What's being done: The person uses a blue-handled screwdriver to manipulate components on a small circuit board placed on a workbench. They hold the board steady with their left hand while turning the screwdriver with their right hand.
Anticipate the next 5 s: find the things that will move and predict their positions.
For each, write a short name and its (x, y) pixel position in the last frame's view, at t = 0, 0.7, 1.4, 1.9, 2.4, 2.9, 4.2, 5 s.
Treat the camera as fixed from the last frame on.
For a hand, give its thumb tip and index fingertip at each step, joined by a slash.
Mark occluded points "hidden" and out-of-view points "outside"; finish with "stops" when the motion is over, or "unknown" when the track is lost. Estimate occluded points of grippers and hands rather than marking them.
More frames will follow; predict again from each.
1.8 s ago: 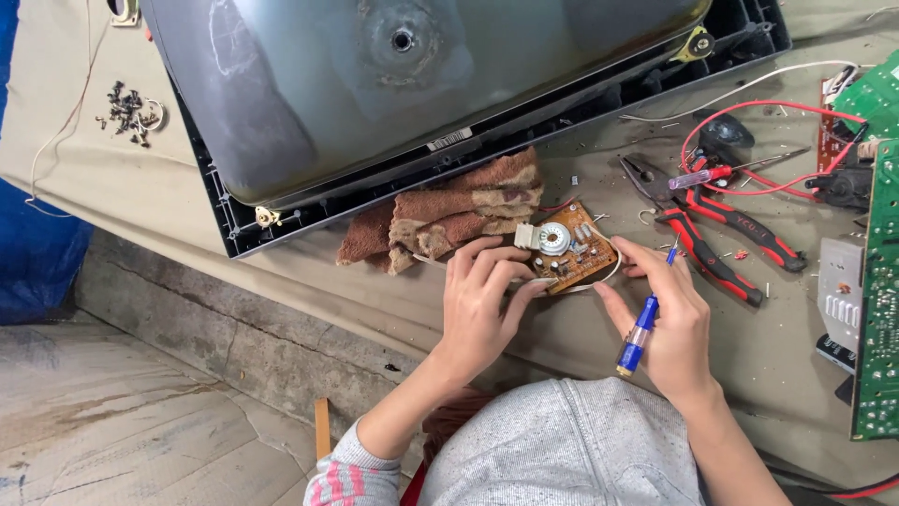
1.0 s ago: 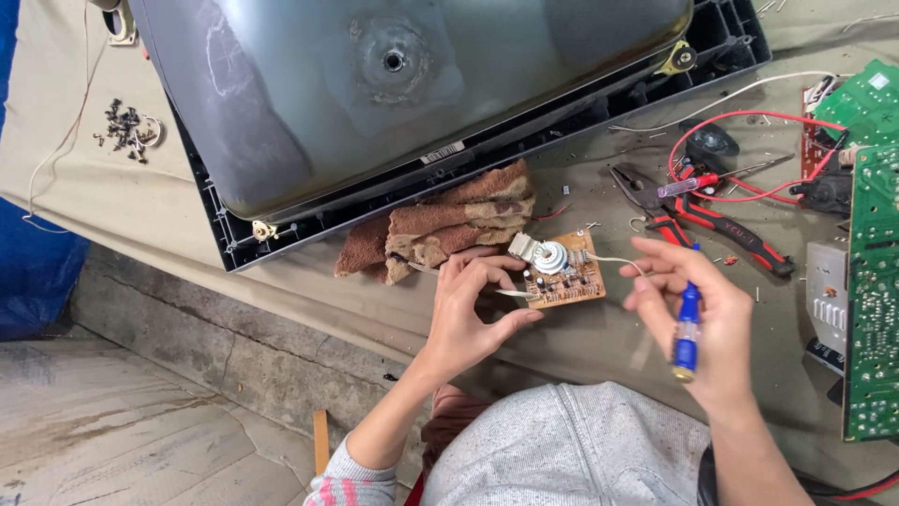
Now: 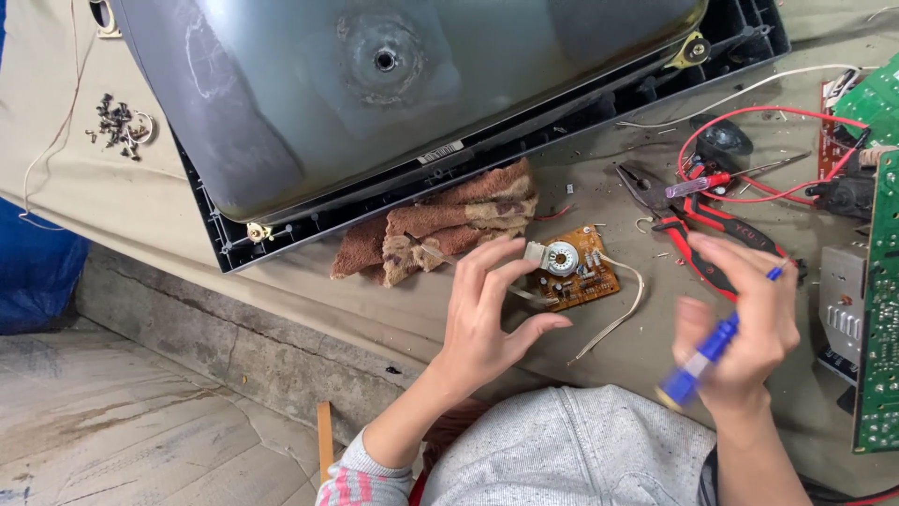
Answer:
blue-handled screwdriver: (718, 342) (644, 334) (639, 332) (639, 333) (648, 337) (648, 333) (654, 328) (670, 335)
left hand: (569, 318)/(531, 261) (580, 297)/(546, 229) (574, 297)/(548, 225) (576, 295)/(548, 225) (577, 296)/(549, 226) (580, 295)/(552, 225) (581, 298)/(541, 218) (581, 301)/(546, 220)
right hand: (692, 298)/(706, 251) (606, 290)/(626, 305) (604, 280)/(617, 304) (604, 280)/(616, 304) (609, 282)/(622, 306) (612, 281)/(624, 303) (621, 281)/(628, 295) (625, 291)/(639, 300)

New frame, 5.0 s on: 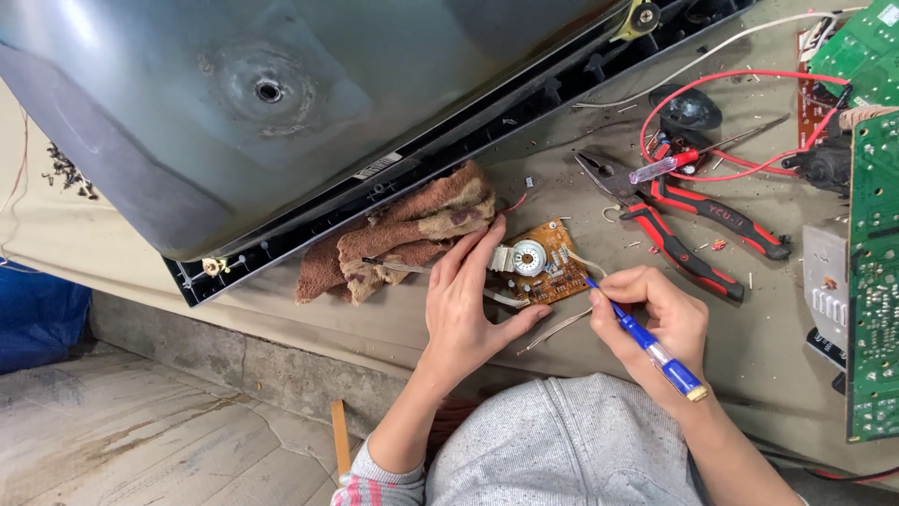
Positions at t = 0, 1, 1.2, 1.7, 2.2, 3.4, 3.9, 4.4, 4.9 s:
blue-handled screwdriver: (642, 337) (654, 358) (637, 367) (602, 390) (589, 386) (569, 384) (573, 385) (584, 386) (590, 381)
small brown circuit board with white socket and wires: (541, 264) (539, 272) (533, 277) (528, 279) (529, 273) (520, 270) (522, 271) (528, 270) (531, 269)
left hand: (547, 308)/(498, 228) (541, 322)/(490, 226) (533, 325)/(483, 231) (531, 329)/(482, 237) (523, 324)/(483, 234) (521, 315)/(479, 238) (517, 313)/(480, 240) (519, 315)/(487, 236) (527, 311)/(488, 234)
right hand: (593, 293)/(608, 301) (602, 312)/(618, 314) (592, 336)/(605, 330) (562, 344)/(581, 356) (550, 336)/(565, 353) (539, 344)/(562, 361) (542, 343)/(562, 357) (550, 349)/(566, 357) (558, 342)/(579, 352)

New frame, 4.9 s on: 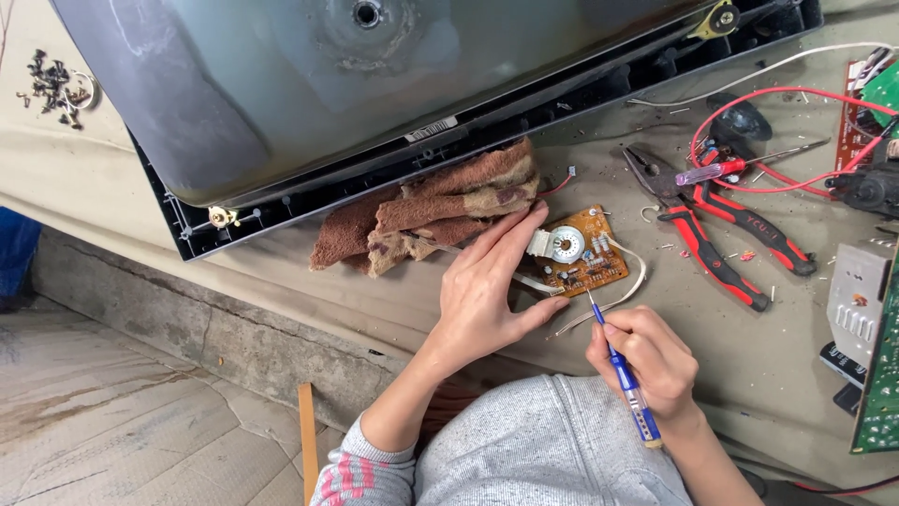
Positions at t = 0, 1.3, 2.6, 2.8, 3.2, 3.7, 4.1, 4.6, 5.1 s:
blue-handled screwdriver: (624, 372) (629, 374) (598, 369) (598, 369) (598, 369) (604, 369) (607, 369) (628, 379) (623, 373)
right hand: (593, 331)/(613, 343) (592, 324)/(604, 339) (577, 324)/(590, 337) (576, 324)/(590, 339) (575, 325)/(592, 338) (578, 323)/(596, 342) (580, 321)/(601, 344) (590, 327)/(601, 342) (593, 324)/(600, 343)

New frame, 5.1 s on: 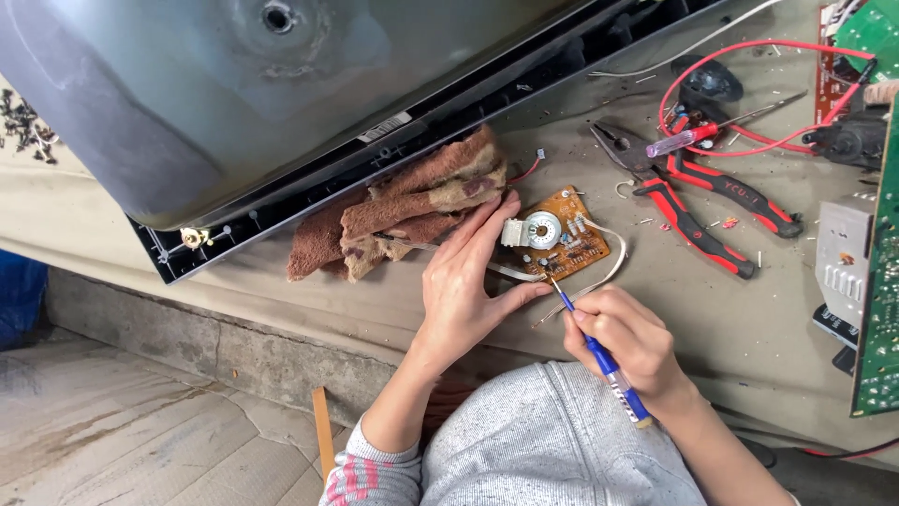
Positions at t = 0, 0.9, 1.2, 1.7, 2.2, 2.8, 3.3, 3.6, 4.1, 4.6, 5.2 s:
blue-handled screwdriver: (603, 357) (609, 354) (614, 360) (607, 360) (609, 357) (610, 352) (607, 355) (604, 356) (612, 352) (605, 338) (573, 339)
small brown circuit board with white socket and wires: (558, 236) (565, 235) (564, 236) (555, 238) (554, 238) (556, 235) (556, 235) (557, 236) (558, 236) (544, 237) (528, 238)
left hand: (552, 288)/(515, 204) (558, 288)/(520, 204) (556, 289)/(518, 204) (550, 290)/(513, 206) (548, 288)/(510, 204) (549, 286)/(511, 203) (549, 286)/(511, 203) (549, 286)/(511, 203) (550, 286)/(513, 204) (543, 289)/(500, 206) (529, 292)/(488, 209)
right hand: (569, 310)/(579, 328) (577, 304)/(587, 323) (577, 310)/(589, 331) (570, 310)/(584, 328) (573, 304)/(585, 320) (576, 302)/(586, 317) (572, 303)/(580, 320) (572, 305)/(581, 324) (574, 303)/(586, 320) (568, 299)/(587, 311) (546, 300)/(562, 313)

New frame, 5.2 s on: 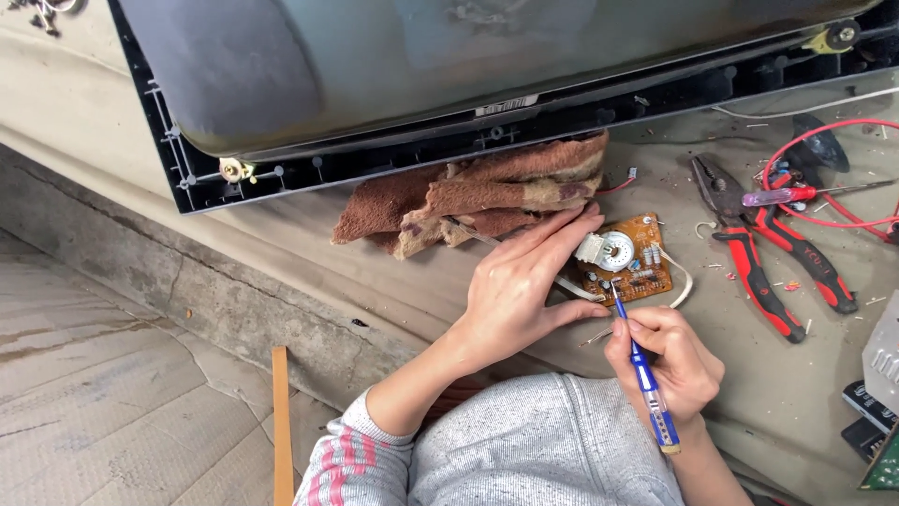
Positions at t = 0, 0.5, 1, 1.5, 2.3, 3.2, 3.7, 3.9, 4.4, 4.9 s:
blue-handled screwdriver: (642, 370) (650, 374) (642, 371) (646, 373) (631, 370) (745, 311) (695, 287) (684, 287) (686, 287) (686, 295)
small brown circuit board with white socket and wires: (627, 259) (628, 260) (623, 258) (614, 259) (609, 257) (618, 263) (610, 258) stops
right hand: (620, 324)/(633, 341) (625, 328)/(639, 341) (619, 328)/(636, 345) (620, 325)/(638, 343) (609, 323)/(626, 346) (785, 324)/(708, 279) (747, 316)/(683, 290) (728, 312)/(672, 288) (733, 304)/(669, 294) (712, 307)/(666, 296)

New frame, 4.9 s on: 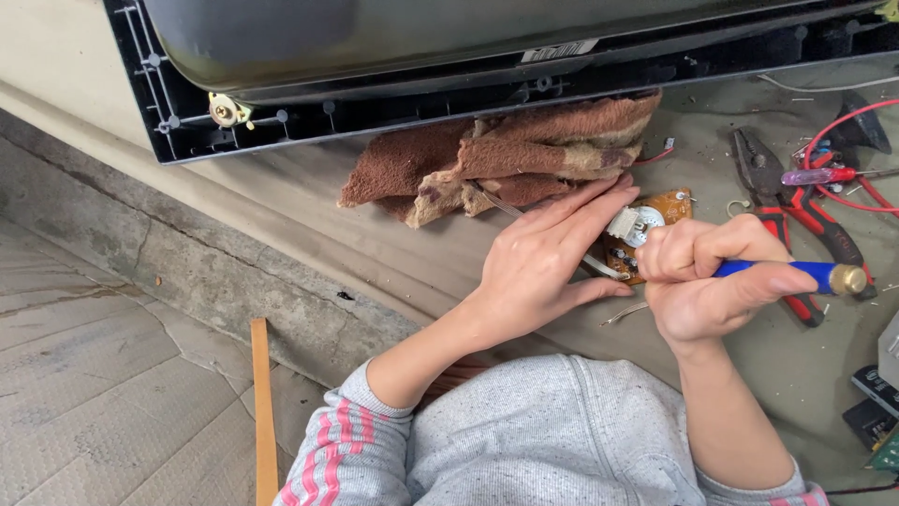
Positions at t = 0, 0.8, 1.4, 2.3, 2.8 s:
blue-handled screwdriver: (751, 271) (860, 346) (759, 344) (785, 355) (822, 299)
small brown circuit board with white socket and wires: (648, 229) (667, 241) (710, 250) (734, 267) (738, 299)
left hand: (634, 291)/(628, 191) (641, 297)/(637, 192) (672, 306)/(665, 191) (623, 256)/(631, 228) (668, 272)/(714, 229)
right hand: (802, 284)/(714, 273) outside/(809, 315) (718, 309)/(737, 316) (762, 307)/(795, 312) (854, 310)/(861, 281)

